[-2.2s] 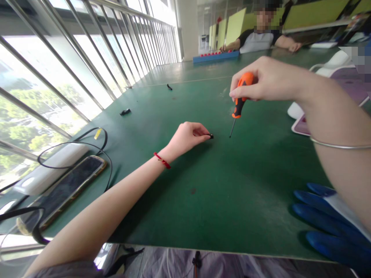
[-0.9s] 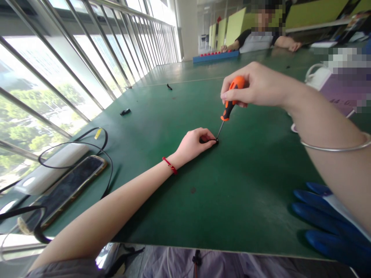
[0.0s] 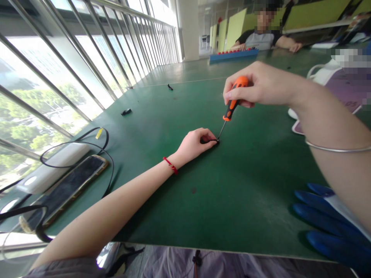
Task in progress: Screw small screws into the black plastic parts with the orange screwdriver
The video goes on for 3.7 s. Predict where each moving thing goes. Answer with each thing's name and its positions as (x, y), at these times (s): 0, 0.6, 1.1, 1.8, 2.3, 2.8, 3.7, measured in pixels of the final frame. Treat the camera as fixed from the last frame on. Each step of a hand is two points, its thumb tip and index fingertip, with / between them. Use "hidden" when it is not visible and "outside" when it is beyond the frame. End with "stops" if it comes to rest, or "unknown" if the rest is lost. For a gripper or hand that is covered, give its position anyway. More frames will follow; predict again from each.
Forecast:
right hand: (224, 99)/(228, 105) (225, 98)/(228, 105) (230, 100)/(225, 98) (228, 93)/(228, 98) (226, 94)/(226, 98) (224, 90)/(230, 103) (227, 99)/(226, 99)

